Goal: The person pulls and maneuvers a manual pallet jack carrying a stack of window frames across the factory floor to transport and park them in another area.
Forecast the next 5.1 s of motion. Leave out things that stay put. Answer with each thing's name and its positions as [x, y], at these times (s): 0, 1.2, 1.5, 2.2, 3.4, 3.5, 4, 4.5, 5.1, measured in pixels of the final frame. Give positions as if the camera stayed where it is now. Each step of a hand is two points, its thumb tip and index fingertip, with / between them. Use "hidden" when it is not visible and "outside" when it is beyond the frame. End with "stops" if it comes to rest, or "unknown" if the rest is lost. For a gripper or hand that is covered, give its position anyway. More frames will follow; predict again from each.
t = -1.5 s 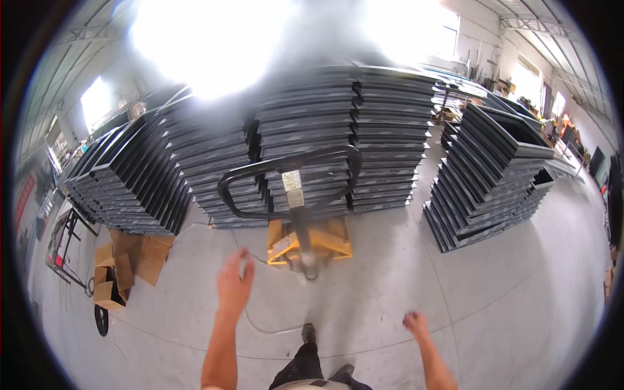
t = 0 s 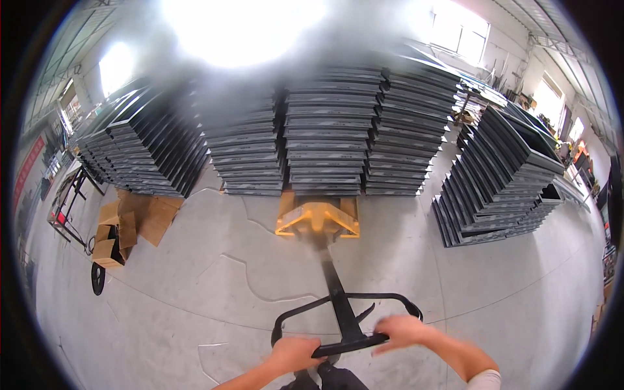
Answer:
yellow manual pallet jack: [318, 226] [319, 226] [323, 232] [324, 229] [320, 241] [320, 245] [318, 269] [316, 283] [322, 314]
pallet load of stacked dark window frames: [329, 132] [329, 132] [329, 132] [329, 132] [329, 132] [329, 132] [332, 152] [329, 162] [344, 192]
left hand: [325, 359]/[311, 352] [315, 389]/[312, 384] [312, 383]/[303, 375] [310, 385]/[307, 380] [306, 381]/[303, 376] [303, 376]/[300, 371] [283, 369]/[281, 362] [279, 379]/[279, 372] outside
right hand: [374, 354]/[381, 337] [360, 385]/[362, 382] [369, 373]/[371, 366] [361, 380]/[362, 376] [361, 376]/[363, 372] [359, 373]/[361, 369] [343, 371]/[344, 366] [341, 384]/[342, 378] outside

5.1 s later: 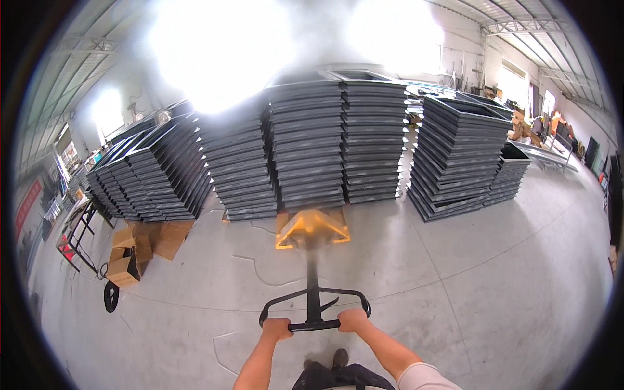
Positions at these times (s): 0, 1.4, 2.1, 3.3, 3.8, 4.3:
yellow manual pallet jack: [311, 234] [313, 304] [313, 363] outside outside outside
pallet load of stacked dark window frames: [307, 144] [308, 197] [307, 259] outside outside outside
left hand: [289, 334]/[286, 330] outside outside unknown
right hand: [343, 328]/[344, 324] outside outside unknown

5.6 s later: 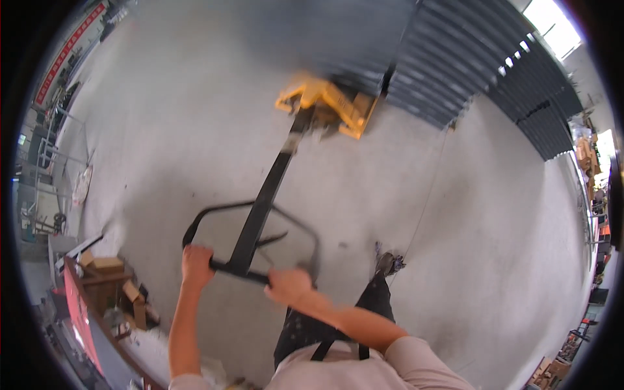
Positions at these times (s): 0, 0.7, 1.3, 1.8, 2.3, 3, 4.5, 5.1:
yellow manual pallet jack: [313, 107] [313, 137] [350, 154] [380, 185] [410, 221] [456, 259] [468, 277] [386, 269]
pallet load of stacked dark window frames: [351, 34] [363, 41] [406, 47] [441, 62] [476, 122] [519, 174] [537, 104] [497, 55]
left hand: [209, 265]/[207, 261] [258, 268]/[256, 263] [300, 290]/[296, 283] [325, 315]/[321, 308] [365, 336]/[362, 332] [423, 344]/[421, 345] [489, 261]/[492, 262] [480, 250]/[485, 252]
right hand: [269, 289]/[276, 281] [335, 267]/[336, 263] [377, 280]/[377, 274] [398, 298]/[398, 292] [426, 309]/[425, 304] [467, 311]/[466, 306] [529, 165]/[539, 154] [530, 153]/[538, 143]

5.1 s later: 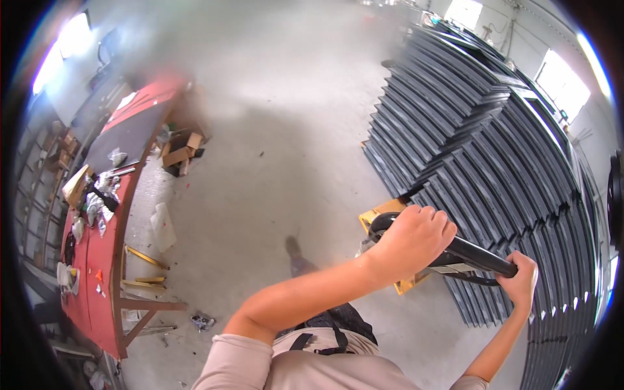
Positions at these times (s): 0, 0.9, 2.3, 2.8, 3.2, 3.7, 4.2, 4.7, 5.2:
yellow manual pallet jack: [385, 229] [445, 336] outside outside outside hidden hidden hidden hidden
pallet load of stacked dark window frames: [490, 171] [542, 276] [527, 382] outside hidden hidden hidden hidden hidden
left hand: [434, 241]/[436, 234] [359, 370]/[351, 365] outside outside outside unknown
right hand: [502, 271]/[511, 266] [435, 383]/[447, 375] outside outside outside unknown

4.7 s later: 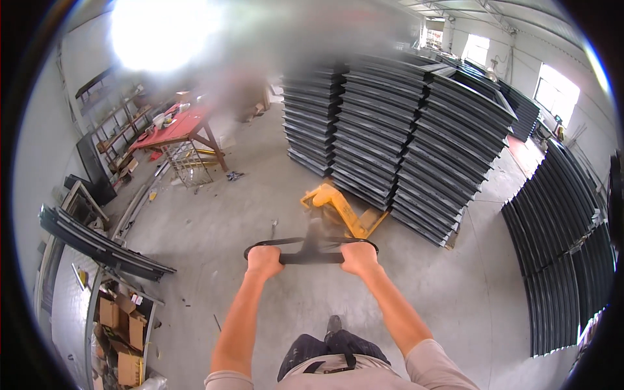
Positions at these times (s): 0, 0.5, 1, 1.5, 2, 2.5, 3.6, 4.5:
yellow manual pallet jack: [325, 210] [355, 288] [418, 358] outside outside hidden hidden hidden
pallet load of stacked dark window frames: [373, 135] [415, 196] [489, 252] [510, 351] outside hidden hidden hidden
left hand: [277, 266]/[275, 265] [309, 348]/[304, 344] outside outside outside unknown
right hand: [348, 265]/[349, 261] [387, 336]/[389, 330] outside/[425, 386] outside outside unknown

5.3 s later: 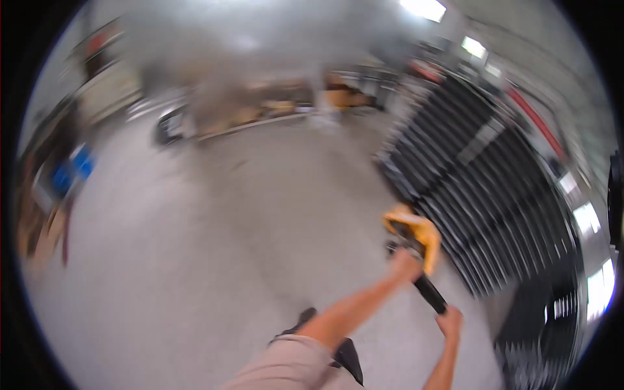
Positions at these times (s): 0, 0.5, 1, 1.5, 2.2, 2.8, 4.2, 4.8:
yellow manual pallet jack: [409, 239] [421, 288] [345, 349] outside outside hidden hidden hidden
pallet load of stacked dark window frames: [483, 190] [509, 231] [480, 292] outside hidden hidden hidden hidden
left hand: [417, 265]/[412, 265] [346, 308]/[344, 305] [261, 348]/[262, 343] [178, 362]/[177, 356] [116, 371]/[115, 367] unknown
right hand: [440, 316]/[444, 312] [390, 361]/[391, 357] outside outside outside unknown

